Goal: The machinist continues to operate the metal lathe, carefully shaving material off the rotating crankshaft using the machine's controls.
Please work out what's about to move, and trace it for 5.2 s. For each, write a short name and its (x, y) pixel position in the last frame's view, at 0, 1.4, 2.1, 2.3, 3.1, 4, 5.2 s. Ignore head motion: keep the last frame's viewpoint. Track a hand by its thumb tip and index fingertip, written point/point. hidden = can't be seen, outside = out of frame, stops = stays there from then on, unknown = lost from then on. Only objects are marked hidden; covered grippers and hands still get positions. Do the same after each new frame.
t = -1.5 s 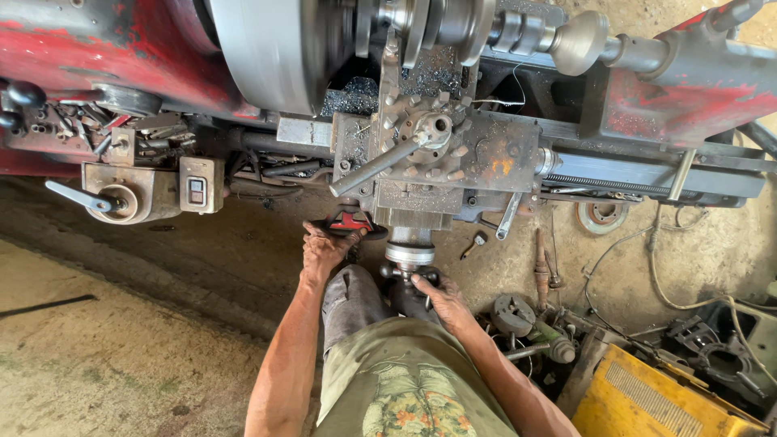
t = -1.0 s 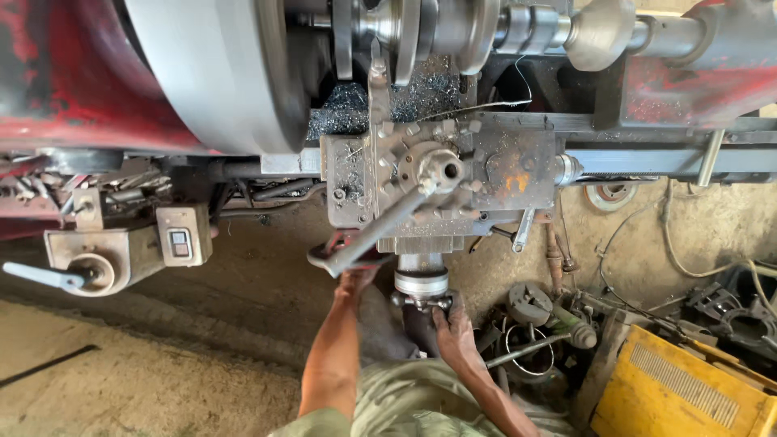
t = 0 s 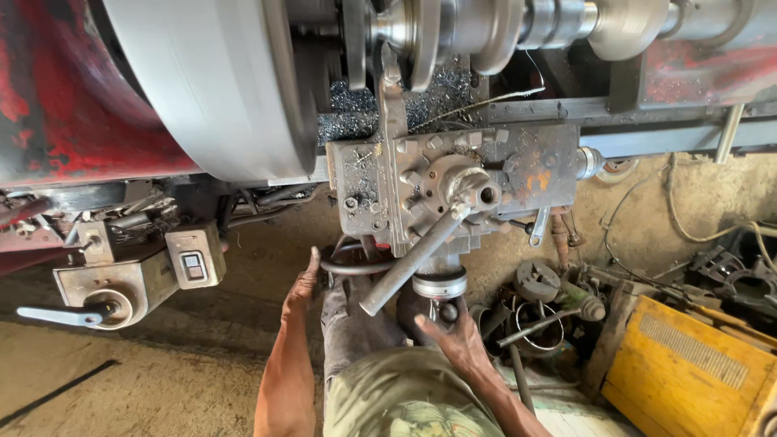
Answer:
left hand: (318, 254)/(331, 266) (340, 272)/(333, 265) (343, 271)/(333, 261) (343, 272)/(333, 261) (341, 271)/(332, 263) (344, 271)/(327, 261) (348, 274)/(323, 263)
right hand: (423, 326)/(450, 302) (424, 311)/(443, 322) (439, 321)/(422, 321) (443, 318)/(425, 316) (439, 321)/(424, 315) (440, 318)/(422, 309) (430, 317)/(421, 300)

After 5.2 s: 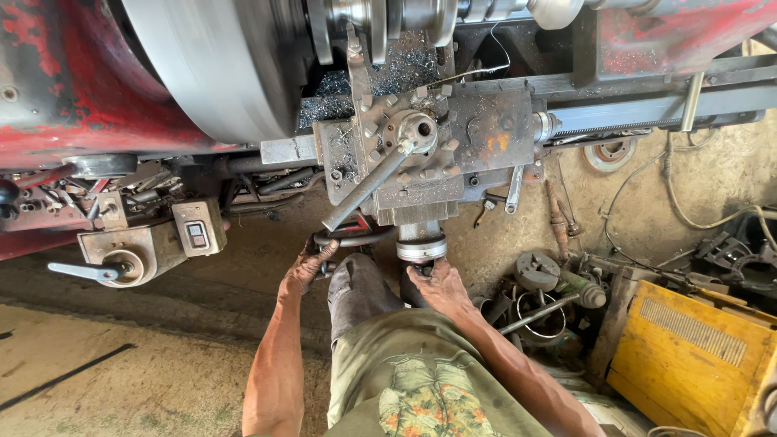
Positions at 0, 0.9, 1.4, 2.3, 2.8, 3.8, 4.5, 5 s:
left hand: (339, 246)/(318, 241) (343, 247)/(317, 243) (340, 252)/(327, 245) (347, 246)/(311, 244) (347, 247)/(310, 245) (349, 248)/(311, 248) (359, 261)/(315, 248) (380, 252)/(376, 237)
right hand: (419, 288)/(409, 273) (494, 306)/(505, 291) (519, 341)/(511, 333) (496, 314)/(504, 316) (493, 312)/(500, 313) (434, 280)/(444, 272) (396, 287)/(419, 282) (406, 277)/(423, 272)

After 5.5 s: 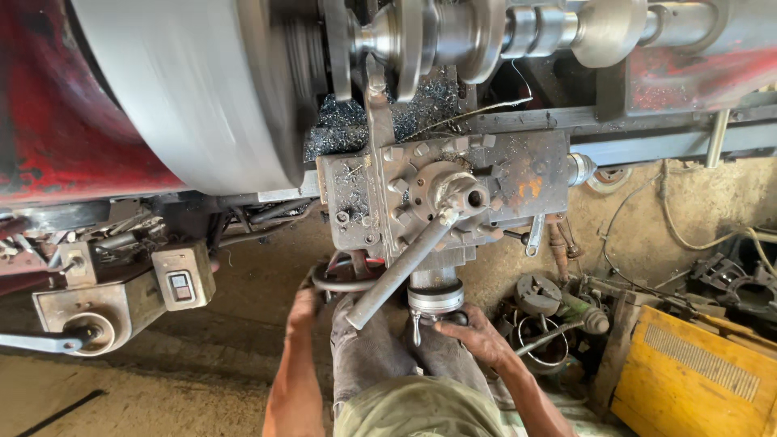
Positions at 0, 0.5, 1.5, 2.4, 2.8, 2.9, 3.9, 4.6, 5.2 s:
left hand: (316, 275)/(322, 264) (331, 287)/(329, 284) (330, 287)/(332, 286) (324, 289)/(324, 291) (334, 288)/(332, 286) (334, 288)/(332, 285) (343, 291)/(329, 281) (345, 292)/(318, 279) (352, 291)/(319, 280)
right hand: (437, 331)/(428, 319) (443, 334)/(448, 315) (436, 338)/(433, 318) (440, 334)/(439, 317) (443, 333)/(444, 317) (444, 332)/(444, 317) (443, 330)/(445, 315) (442, 330)/(444, 315) (431, 333)/(439, 319)

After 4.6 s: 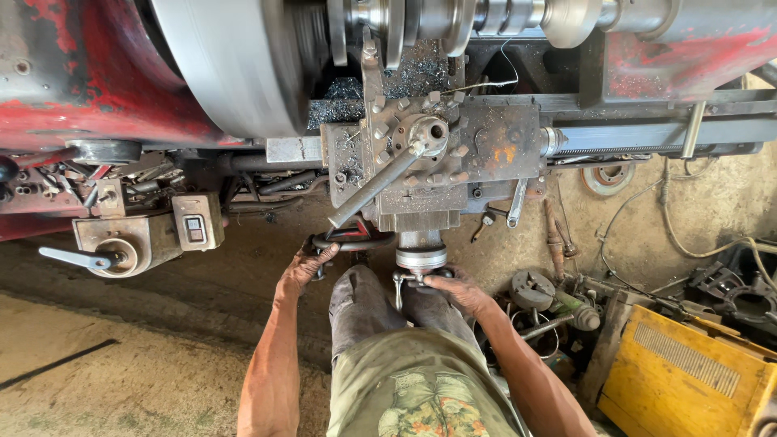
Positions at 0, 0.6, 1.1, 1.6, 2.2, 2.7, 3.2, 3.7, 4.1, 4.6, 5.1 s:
left hand: (338, 252)/(315, 243) (345, 251)/(316, 244) (348, 246)/(314, 240) (357, 261)/(312, 245) (396, 260)/(391, 247) (315, 240)/(336, 239) (321, 241)/(337, 241) (334, 276)/(337, 245) (329, 278)/(334, 251) (324, 249)/(332, 251) (326, 249)/(333, 250)
right hand: (422, 286)/(426, 275) (411, 285)/(420, 277) (403, 287)/(415, 280) (402, 287)/(416, 278) (406, 287)/(411, 273) (425, 292)/(415, 271) (424, 290)/(417, 269) (425, 285)/(417, 271) (454, 290)/(446, 282) (482, 326)/(486, 321) (482, 330)/(486, 323)

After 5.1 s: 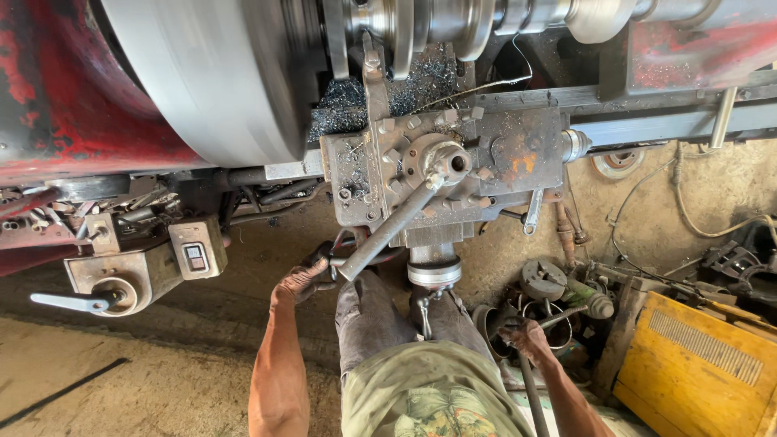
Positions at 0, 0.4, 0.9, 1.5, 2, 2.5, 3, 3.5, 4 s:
left hand: (331, 263)/(338, 262) (334, 263)/(336, 268) (334, 266)/(332, 255) (339, 264)/(326, 255) (342, 264)/(325, 254) (348, 263)/(321, 254) (353, 264)/(320, 256) (354, 261)/(318, 253) (361, 263)/(320, 255)
right hand: (497, 336)/(500, 328) (499, 332)/(502, 328) (500, 331)/(502, 327) (502, 330)/(510, 323) (502, 318)/(512, 313) (468, 300)/(477, 294) (420, 324)/(454, 305) (422, 316)/(457, 295) (419, 316)/(456, 296)

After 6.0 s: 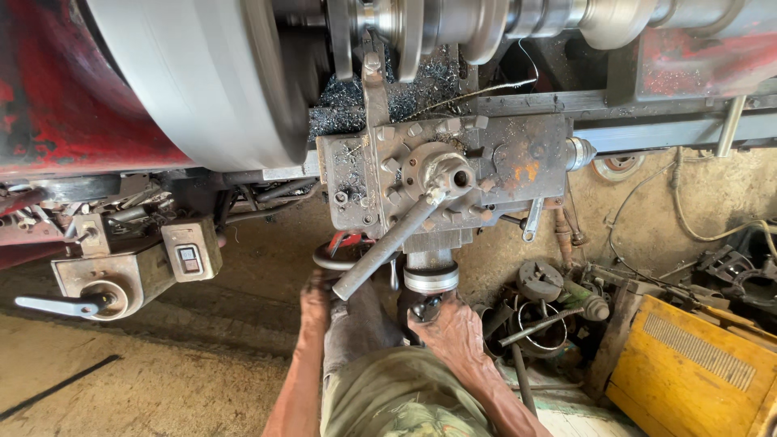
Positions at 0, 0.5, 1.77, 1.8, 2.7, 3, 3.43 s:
left hand: (340, 292)/(340, 277) (327, 256)/(339, 256) (348, 274)/(338, 249) (349, 274)/(339, 250) (352, 274)/(335, 252) (356, 275)/(335, 252) (359, 276)/(337, 256)
right hand: (410, 319)/(437, 333) (410, 319)/(441, 330) (425, 330)/(447, 318) (424, 329)/(446, 318) (429, 322)/(439, 312) (426, 324)/(433, 310) (431, 328)/(433, 305)

